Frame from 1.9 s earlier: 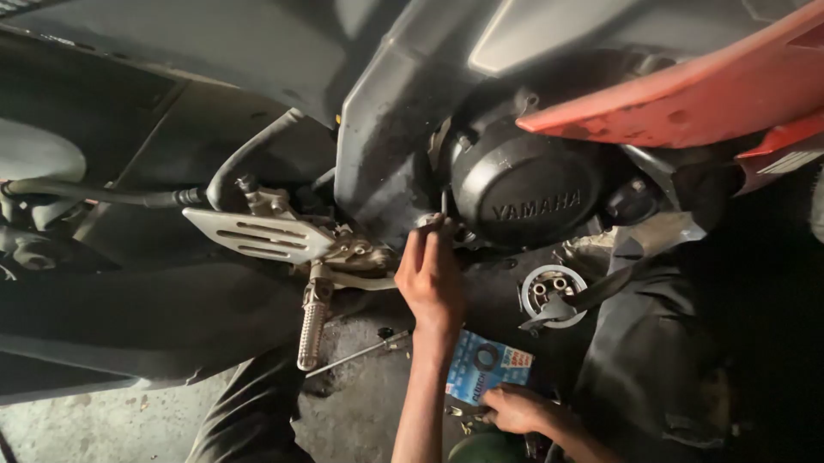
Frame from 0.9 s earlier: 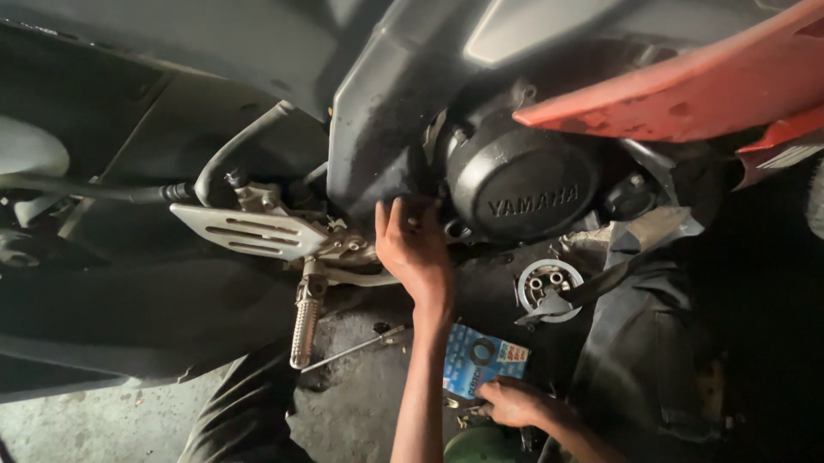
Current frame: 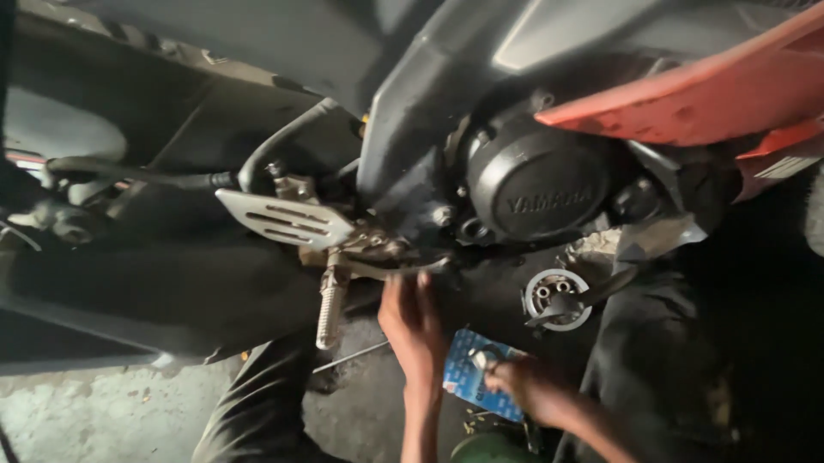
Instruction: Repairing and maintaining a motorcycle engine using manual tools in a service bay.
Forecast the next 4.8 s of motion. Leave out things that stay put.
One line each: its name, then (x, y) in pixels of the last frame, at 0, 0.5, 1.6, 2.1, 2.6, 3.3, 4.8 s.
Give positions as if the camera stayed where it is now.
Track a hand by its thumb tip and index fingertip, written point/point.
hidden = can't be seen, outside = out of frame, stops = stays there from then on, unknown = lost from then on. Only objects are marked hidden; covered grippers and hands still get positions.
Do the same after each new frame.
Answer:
double-ended ring spanner: (484, 364) (455, 272) (444, 265) (405, 258) (413, 271) (455, 160) (435, 258)
left hand: (423, 273)/(420, 288) (447, 342)/(465, 346) (417, 336)/(431, 318) (415, 315)/(382, 274) (439, 338)/(423, 330) (480, 377)/(476, 355) (489, 386)/(475, 363)
right hand: (490, 382)/(492, 384) (459, 239)/(447, 260) (451, 234)/(441, 252) (436, 204)/(409, 203) (424, 248)/(409, 260) (443, 228)/(430, 231) (448, 237)/(437, 251)

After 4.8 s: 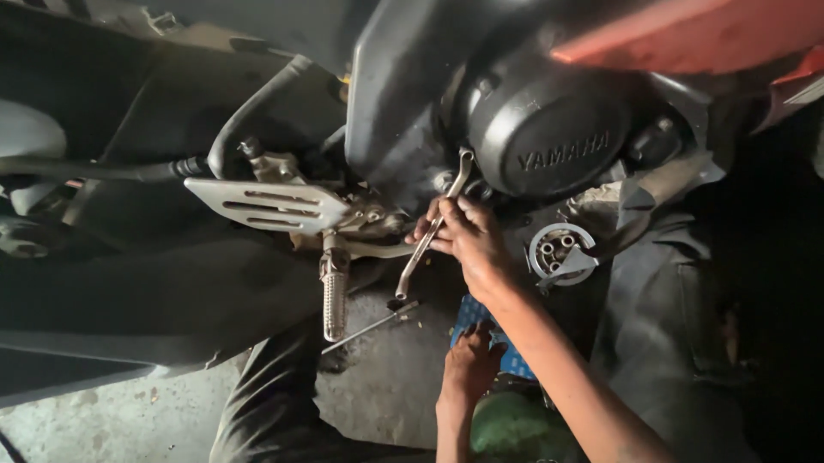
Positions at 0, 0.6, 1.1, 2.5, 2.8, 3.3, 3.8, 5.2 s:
double-ended ring spanner: (434, 225) (417, 245) (445, 240) (495, 133) (443, 227) (459, 225) (487, 224) (475, 342)
T-handle socket wrench: (369, 328) (369, 328) (369, 328) (369, 328) (369, 328) (369, 328) (369, 328) (352, 336)
left hand: (503, 347)/(486, 325) (498, 344)/(494, 329) (506, 353)/(493, 329) (502, 340)/(488, 327) (505, 343)/(492, 322) (501, 339)/(497, 331) (508, 341)/(497, 320) (386, 325)/(380, 320)
right hand: (445, 201)/(435, 218) (444, 186)/(437, 185) (450, 205)/(441, 221) (470, 182)/(465, 171) (444, 192)/(434, 209) (459, 203)/(443, 219) (469, 185)/(458, 208) (502, 323)/(505, 324)

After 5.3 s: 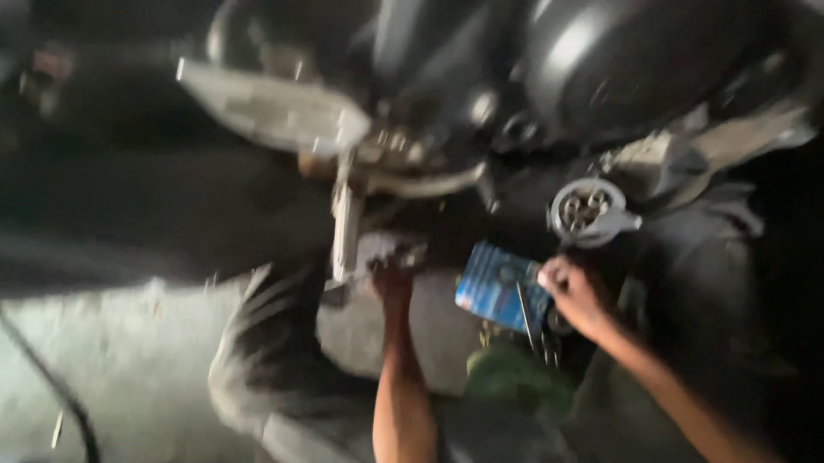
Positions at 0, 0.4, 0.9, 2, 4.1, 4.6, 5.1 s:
T-handle socket wrench: (380, 268) (430, 263) (541, 286) hidden hidden outside outside
left hand: (406, 266)/(393, 254) (435, 259)/(432, 238) (439, 179)/(478, 193) (645, 198)/(651, 152) (669, 205)/(747, 187) (642, 207)/(716, 183) (634, 200)/(705, 180)
right hand: (541, 278)/(545, 277) (519, 292)/(525, 291) (505, 379)/(502, 318) (703, 420)/(662, 372) (672, 361)/(650, 337) (702, 240)/(749, 198) (659, 308)/(637, 263)

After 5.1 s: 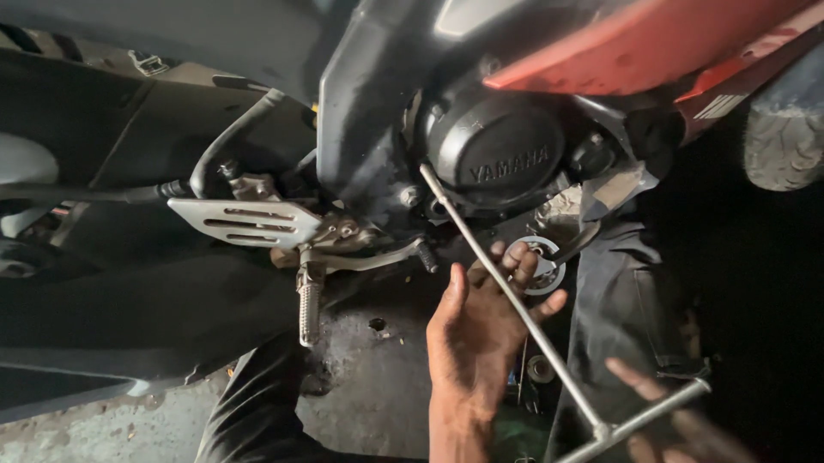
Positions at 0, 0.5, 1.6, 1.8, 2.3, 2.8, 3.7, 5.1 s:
T-handle socket wrench: (518, 306) (518, 298) (546, 282) (550, 279) (522, 284) (503, 254) (525, 295) (542, 302)
left hand: (451, 269)/(497, 251) (451, 261)/(501, 251) (489, 200)/(508, 177) (490, 206)/(512, 190) (478, 204)/(477, 186) (438, 200)/(455, 178) (507, 233)/(515, 228) (515, 246)/(518, 220)
right hand: (547, 354)/(523, 320) outside/(542, 410) (727, 459)/(656, 353) outside/(648, 368) outside/(590, 387) (707, 406)/(678, 352) (618, 435)/(588, 392) (641, 422)/(615, 424)

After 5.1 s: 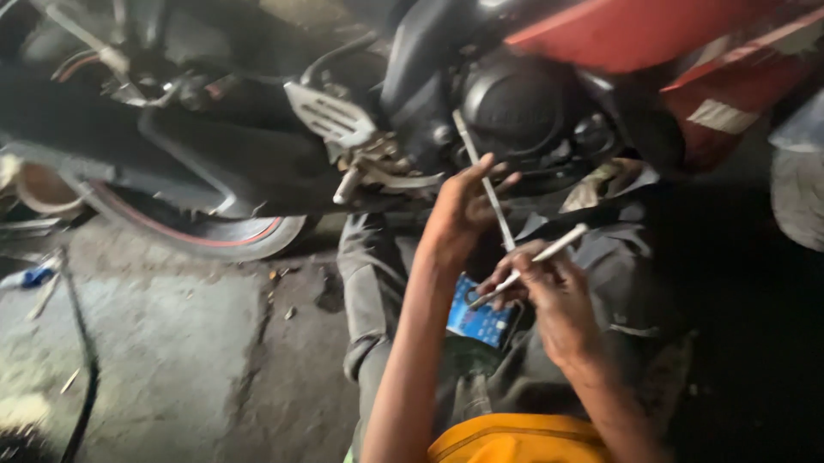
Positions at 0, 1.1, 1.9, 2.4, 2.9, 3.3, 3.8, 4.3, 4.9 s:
T-handle socket wrench: (489, 193) (505, 184) (492, 191) (494, 185) (499, 179) (502, 183) (495, 183) (475, 187) (485, 187)
left hand: (486, 161)/(499, 159) (520, 178)/(535, 166) (489, 144)/(510, 148) (473, 143)/(507, 148) (469, 144)/(506, 154) (467, 145)/(510, 154) (464, 139)/(504, 154) (451, 137)/(488, 138) (473, 143)/(493, 132)
right hand: (519, 257)/(508, 265) (538, 257)/(545, 251) (467, 330)/(457, 294) (501, 307)/(496, 287) (615, 264)/(580, 247) (604, 283)/(567, 271) (603, 261)/(568, 236) (619, 242)/(571, 214) (545, 248)/(527, 194)

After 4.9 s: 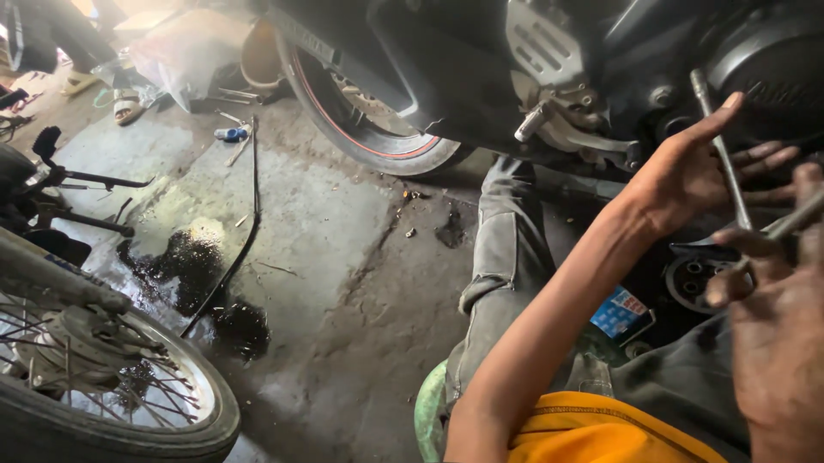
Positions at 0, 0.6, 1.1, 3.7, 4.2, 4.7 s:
left hand: (728, 110)/(738, 109) (687, 89)/(748, 120) (674, 87)/(742, 129) (477, 240)/(491, 244) unknown
right hand: outside/(807, 181) (710, 302)/(663, 249) (777, 310)/(686, 274) unknown

